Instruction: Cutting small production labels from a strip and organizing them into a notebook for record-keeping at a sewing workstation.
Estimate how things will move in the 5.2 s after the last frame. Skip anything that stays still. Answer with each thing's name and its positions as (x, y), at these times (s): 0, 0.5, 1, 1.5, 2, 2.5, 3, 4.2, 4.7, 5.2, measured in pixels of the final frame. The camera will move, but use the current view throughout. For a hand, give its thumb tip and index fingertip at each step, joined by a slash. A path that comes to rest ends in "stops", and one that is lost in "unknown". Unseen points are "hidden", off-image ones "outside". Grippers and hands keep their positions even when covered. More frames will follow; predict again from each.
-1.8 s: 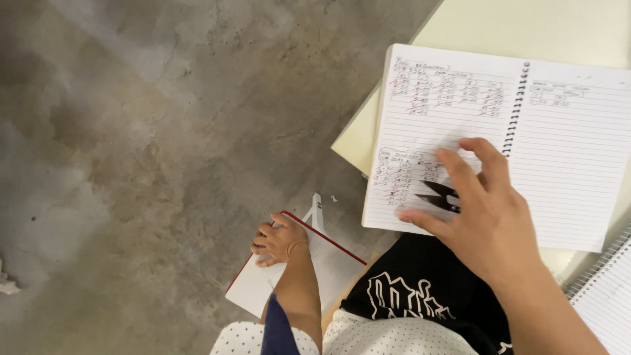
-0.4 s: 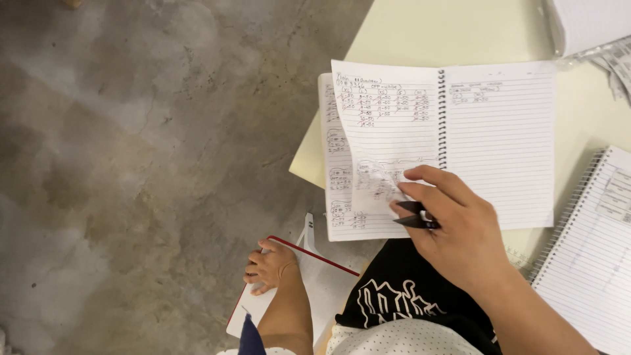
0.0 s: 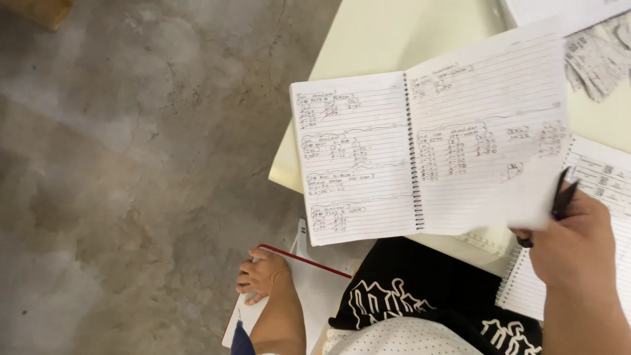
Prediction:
spiral notebook with floral cover: (413, 153) (410, 151) (409, 146) (403, 148) (397, 151) (398, 153) (393, 154) (397, 152) stops
black thread snips: (562, 200) (601, 182) (502, 150) (535, 123) (529, 121) (542, 116) (537, 116) (543, 116) (548, 117) (547, 120)
right hand: (515, 220)/(523, 213) (538, 186)/(563, 133) (444, 156)/(493, 104) (504, 138)/(509, 89) (498, 140)/(508, 115) (497, 133)/(516, 135) (493, 135)/(510, 135) (498, 131)/(514, 135) (501, 134)/(517, 136) (503, 135)/(514, 138)

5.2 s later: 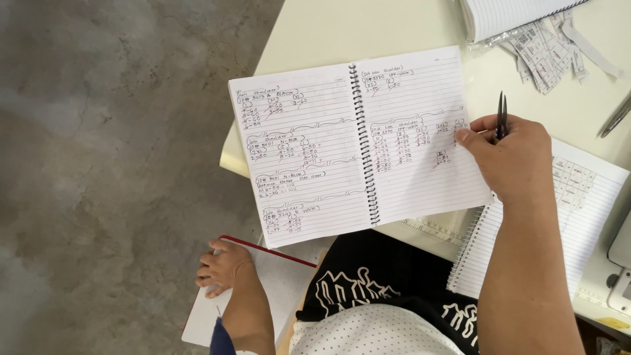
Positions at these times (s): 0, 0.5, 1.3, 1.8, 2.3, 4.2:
black thread snips: (502, 120) (503, 121) (507, 123) (507, 117) (472, 129) outside
left hand: (209, 245)/(211, 256) (210, 244)/(212, 255) (210, 242)/(213, 254) (212, 239)/(209, 253) (185, 214)/(203, 215) unknown
right hand: (461, 134)/(471, 138) (472, 134)/(471, 134) (483, 136)/(471, 135) (468, 135)/(474, 126) (452, 148)/(473, 112) outside/(587, 338)

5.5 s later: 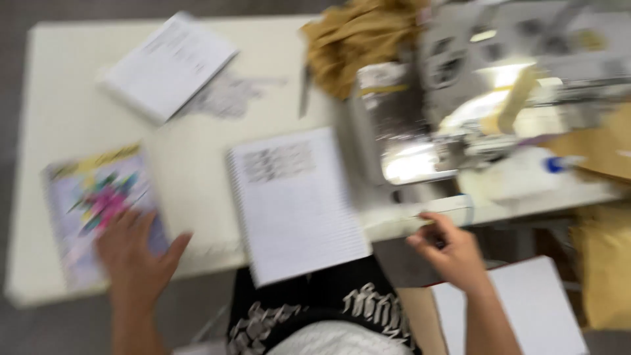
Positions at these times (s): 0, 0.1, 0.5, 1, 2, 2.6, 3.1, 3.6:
black thread snips: (434, 236) (431, 233) (414, 225) (421, 219) (418, 224) (469, 232) (469, 228) (461, 224)
white paper label strip: (264, 81) (264, 81) (264, 81) (265, 82) (303, 107) (416, 260) (446, 213) (446, 207)
left hand: (185, 236)/(152, 218) (180, 232)/(149, 217) (179, 232)/(149, 217) (254, 107)/(247, 98) (305, 86)/(306, 94) (434, 229)/(428, 223) (442, 220)/(445, 218) (440, 211)/(445, 215)
right hand: (413, 242)/(419, 220) (410, 237)/(414, 215) (396, 229)/(397, 213) (400, 222)/(401, 213) (398, 225)/(397, 216) (437, 228)/(439, 225) (469, 219)/(454, 213) (462, 215)/(444, 218)

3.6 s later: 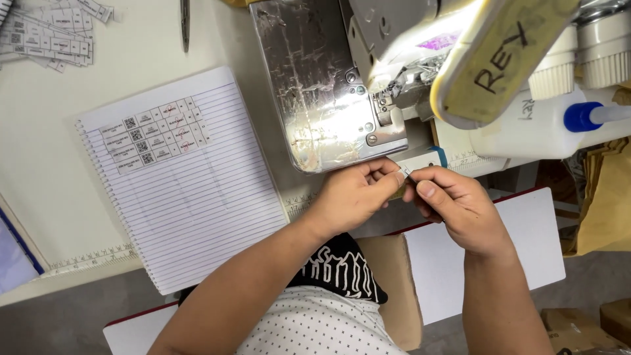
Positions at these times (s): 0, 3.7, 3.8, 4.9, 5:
black thread snips: (422, 194) hidden hidden (403, 175) (400, 176)
white paper label strip: (93, 8) hidden hidden (110, 11) (105, 6)
white plastic drawer: hidden (54, 306) (19, 330) stops
left hand: (395, 179)/(402, 183) (2, 304)/outside outside (113, 7)/outside (125, 14)/(129, 9)

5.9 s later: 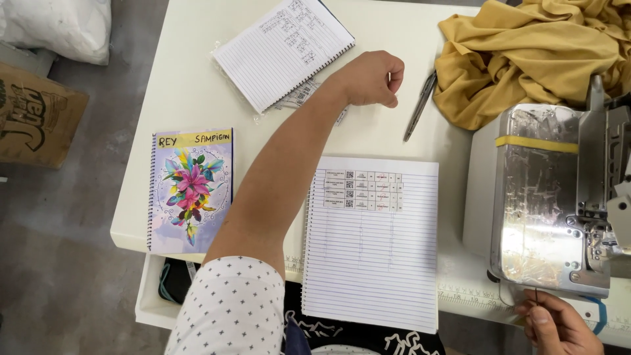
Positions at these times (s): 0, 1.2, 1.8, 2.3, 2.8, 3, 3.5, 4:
black thread snips: (538, 304) (564, 350) outside outside outside outside (585, 353) (577, 344)
white paper label strip: hidden (527, 314) (538, 340) (596, 340) (590, 329) (593, 331) (580, 326) (573, 325)
left hand: (392, 106)/(388, 92) (541, 336)/(542, 316) (557, 292)/(585, 302) (608, 352)/(599, 346) (601, 333)/(596, 340) (599, 324)/(594, 337) (588, 324)/(581, 337) (584, 323)/(578, 335)
right hand: (533, 304)/(532, 293) (519, 325)/(521, 318) outside/(619, 352) (611, 338)/(606, 335) outside/(564, 325) (608, 346)/(569, 329) (597, 334)/(559, 333) (587, 329)/(563, 335)

